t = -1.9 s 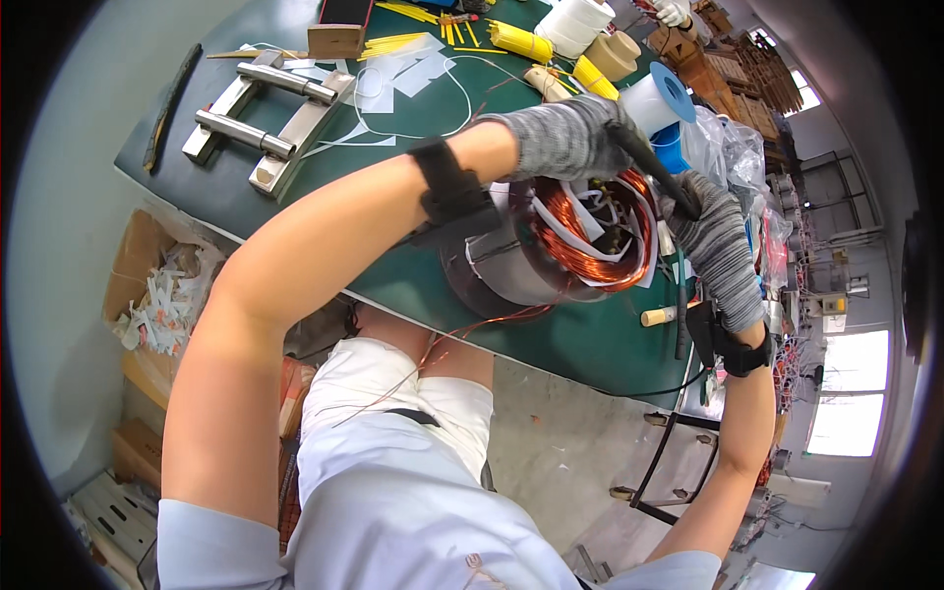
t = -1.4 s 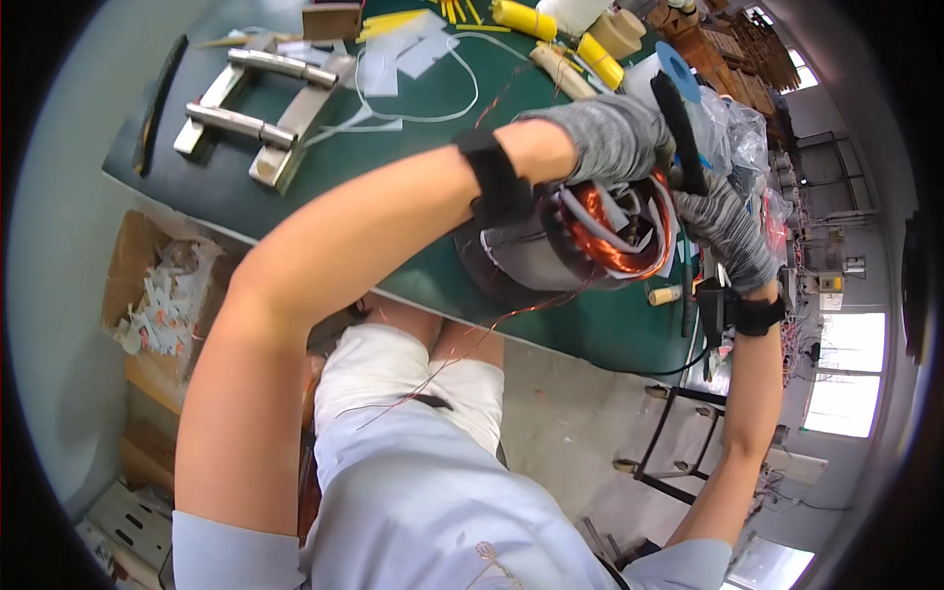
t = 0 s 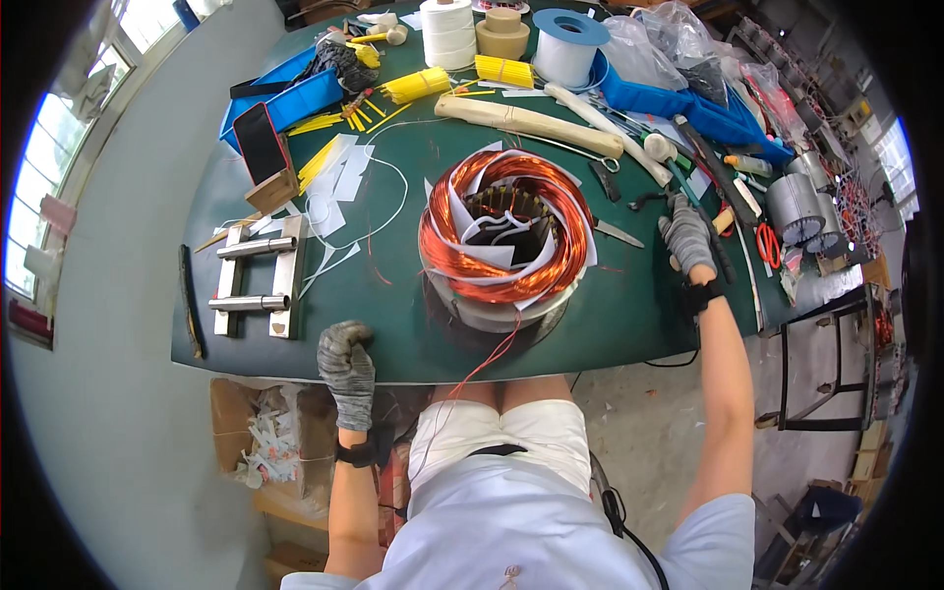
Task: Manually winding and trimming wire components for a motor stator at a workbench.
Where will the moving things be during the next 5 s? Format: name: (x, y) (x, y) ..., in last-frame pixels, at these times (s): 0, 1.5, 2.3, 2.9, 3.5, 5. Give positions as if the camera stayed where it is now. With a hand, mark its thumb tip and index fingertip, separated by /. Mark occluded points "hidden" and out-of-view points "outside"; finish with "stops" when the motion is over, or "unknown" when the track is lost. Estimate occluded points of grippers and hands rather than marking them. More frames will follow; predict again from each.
motor stator with copper windings: (506, 236) (538, 239) (519, 235) (535, 244) (517, 237) (511, 247)
needle-nose pliers: (653, 199) (628, 227) (664, 233) (628, 276) (688, 257) (611, 226)
left hand: (355, 339)/(360, 336) (519, 159)/(542, 146) (499, 160)/(493, 144) (529, 170)/(548, 158) (522, 168)/(518, 145) (511, 166)/(529, 146)
right hand: (661, 219)/(673, 202) (623, 251)/(623, 216) (659, 259)/(656, 241) (603, 273)/(605, 254) (683, 287)/(679, 275) (599, 237)/(600, 212)

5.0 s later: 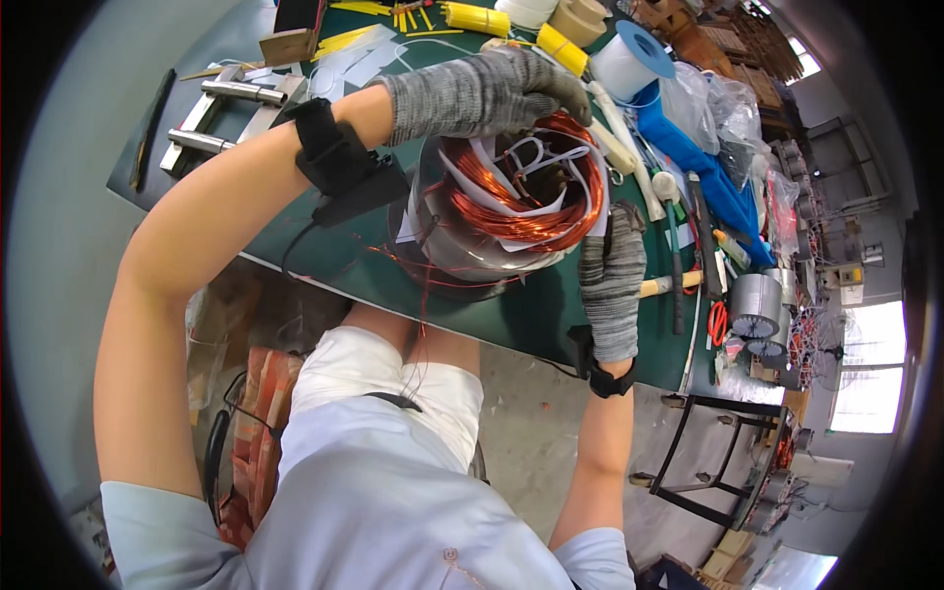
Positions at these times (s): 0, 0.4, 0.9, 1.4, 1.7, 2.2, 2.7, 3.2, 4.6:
motor stator with copper windings: (512, 192) (521, 186) (544, 185) (552, 189) (576, 199) (596, 220) (583, 193) (510, 190) (530, 193)
needle-nose pliers: (608, 224) (613, 228) (664, 268) (635, 247) (604, 232) (585, 252) (604, 240) (626, 235) (657, 200)
left hand: (562, 113)/(583, 109) (550, 96)/(570, 90) (192, 198)/(214, 124) (542, 98)/(553, 102) (560, 112)/(552, 113) (568, 120)/(539, 101) (558, 110)/(556, 110) (578, 131)/(592, 137) (589, 127)/(606, 130)
right hand: (592, 228)/(604, 207) (598, 248)/(598, 237) (642, 290)/(642, 281) (612, 289)/(635, 270) (576, 268)/(585, 244) (578, 285)/(599, 257) (612, 288)/(627, 259) (635, 248)/(650, 267) (673, 212)/(674, 221)

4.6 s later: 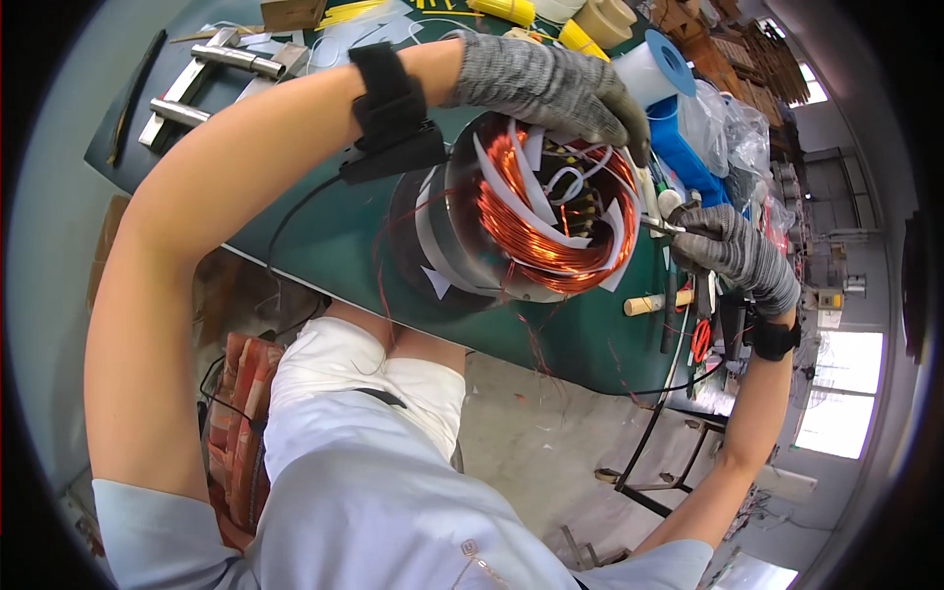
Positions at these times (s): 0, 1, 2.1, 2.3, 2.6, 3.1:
needle-nose pliers: (667, 227) (683, 283) (662, 267) (642, 241) (641, 218) (624, 267)
left hand: (613, 146)/(627, 148) (582, 104)/(584, 102) (570, 107)/(583, 93) (580, 129)/(605, 120) (572, 118)/(596, 112) (551, 106)/(569, 104)
right hand: (682, 244)/(680, 249) (655, 291)/(661, 276) (635, 277)/(641, 260) (617, 251)/(628, 230) (615, 234)/(634, 201) (591, 278)/(601, 275)

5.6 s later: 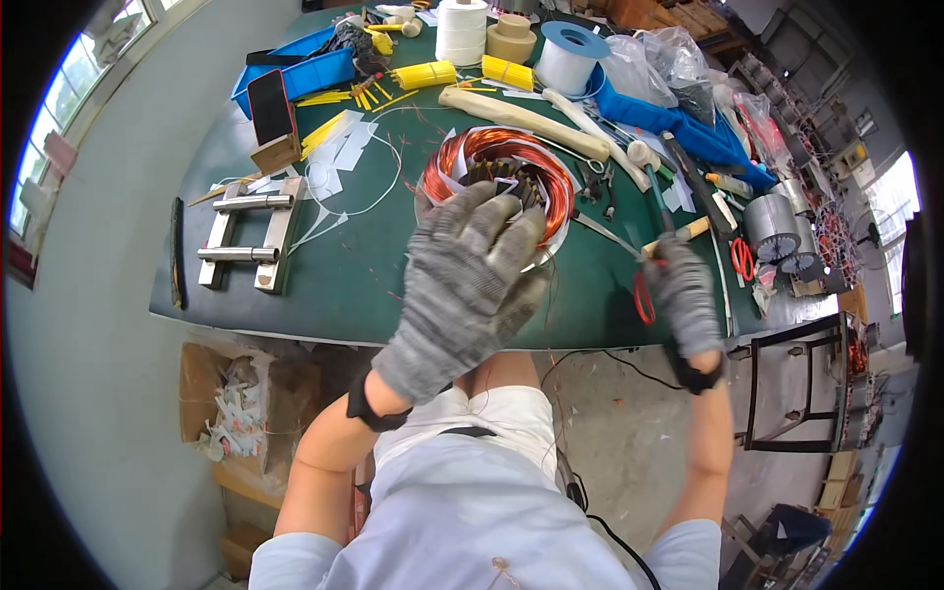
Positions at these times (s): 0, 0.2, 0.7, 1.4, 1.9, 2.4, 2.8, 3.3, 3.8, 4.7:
motor stator with copper windings: (497, 192) (500, 190) (511, 195) (500, 214) (501, 218) (483, 198) (493, 197) (498, 201) (496, 197) (497, 209)
red-handled scissors: (646, 280) (595, 268) (611, 274) (595, 239) (605, 211) (608, 201) (618, 176) (622, 171) (580, 172) (588, 240)
left hand: (532, 276)/(540, 220) (533, 264)/(542, 211) (506, 228)/(532, 175) (498, 150)/(512, 135) (508, 148)/(529, 130) (559, 240)/(562, 201) (571, 240)/(584, 192) (579, 245)/(584, 200) (574, 243)/(582, 211) (501, 144)/(510, 133)
right hand: (652, 261)/(659, 254) (599, 276)/(605, 261) (622, 295)/(624, 256) (579, 256)/(589, 205) (611, 226)/(598, 181) (628, 220)/(592, 178) (651, 205)/(607, 166) (650, 200)/(612, 165) (612, 186)/(566, 151) (584, 255)/(590, 210)

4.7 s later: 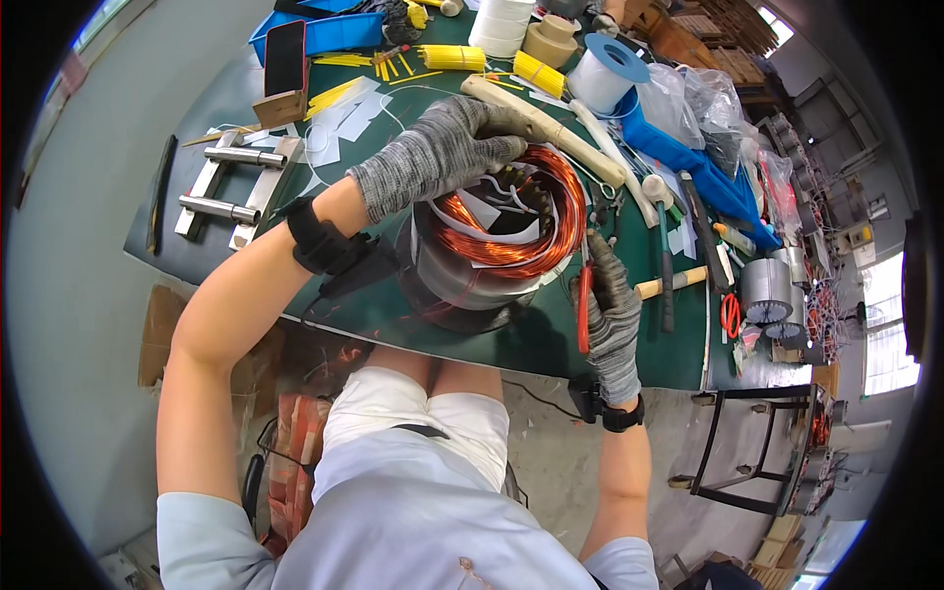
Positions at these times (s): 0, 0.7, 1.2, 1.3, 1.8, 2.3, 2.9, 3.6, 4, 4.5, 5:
motor stator with copper windings: (499, 218) (507, 234) (496, 201) (500, 201) (497, 198) (531, 211) (499, 220) (495, 216) (503, 200) (500, 204) (499, 207)
red-handled scissors: (586, 268) (614, 257) (631, 218) (633, 218) (614, 195) (665, 257) (584, 267) (599, 265) (568, 303) (608, 268) (627, 195)
left hand: (518, 149)/(530, 140) (557, 169)/(592, 154) (568, 267)/(589, 232) (565, 271)/(589, 238) (563, 277)/(589, 252) (536, 273)/(524, 201) (533, 149)/(541, 138) (545, 165)/(571, 149) (565, 265)/(568, 229) (560, 270)/(572, 243) (555, 277)/(573, 254)
right hand: (578, 282)/(594, 238) (623, 283)/(617, 231) (647, 245)/(621, 197) (660, 238)/(624, 190) (659, 210)/(614, 175) (644, 258)/(655, 214) (570, 277)/(579, 249) (598, 289)/(606, 247) (564, 315)/(591, 285) (604, 292)/(619, 248) (661, 206)/(646, 185)

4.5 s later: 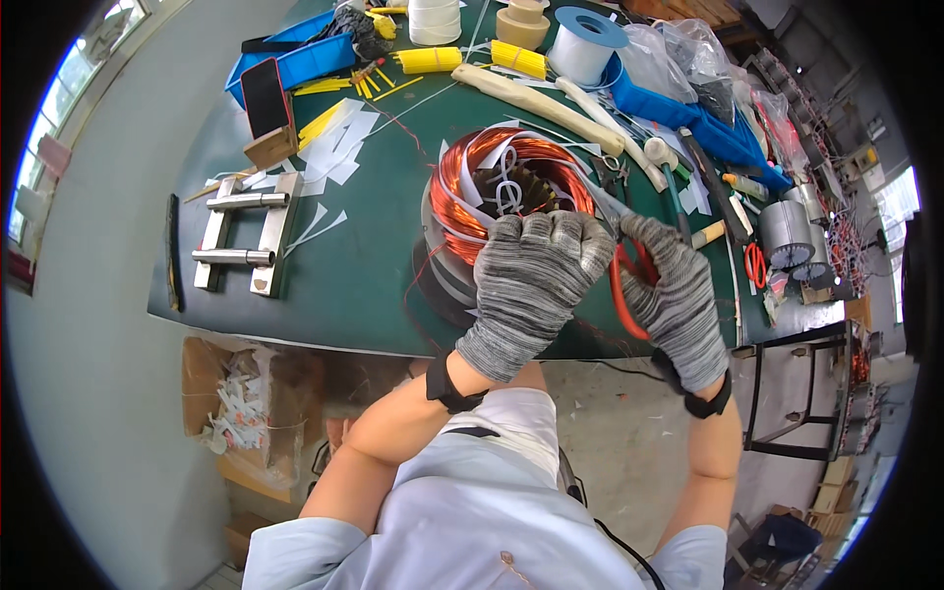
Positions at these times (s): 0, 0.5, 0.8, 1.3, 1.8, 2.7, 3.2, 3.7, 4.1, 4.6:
motor stator with copper windings: (504, 199) (504, 203) (510, 200) (520, 208) (517, 214) (516, 223) (497, 204) (519, 195) (528, 215) (498, 216)
red-handled scissors: (622, 243) (628, 167) (604, 177) (613, 272) (600, 267) (633, 220) (626, 184) (625, 193) (637, 266) (592, 253)
left hand: (575, 254)/(582, 226) (572, 263)/(586, 236) (583, 264)/(599, 230) (546, 276)/(524, 205) (525, 205)/(520, 185) (535, 136)/(564, 95) (566, 265)/(586, 219) (586, 266)/(600, 218) (493, 179)/(516, 153) (503, 151)/(522, 137)
right hand: (623, 268)/(630, 222) (664, 171)/(645, 153) (623, 174)/(603, 157) (599, 294)/(609, 266) (589, 276)/(603, 252) (633, 246)/(629, 210) (659, 208)/(635, 186) (643, 198)/(617, 179) (621, 278)/(635, 246) (585, 259)/(594, 238)

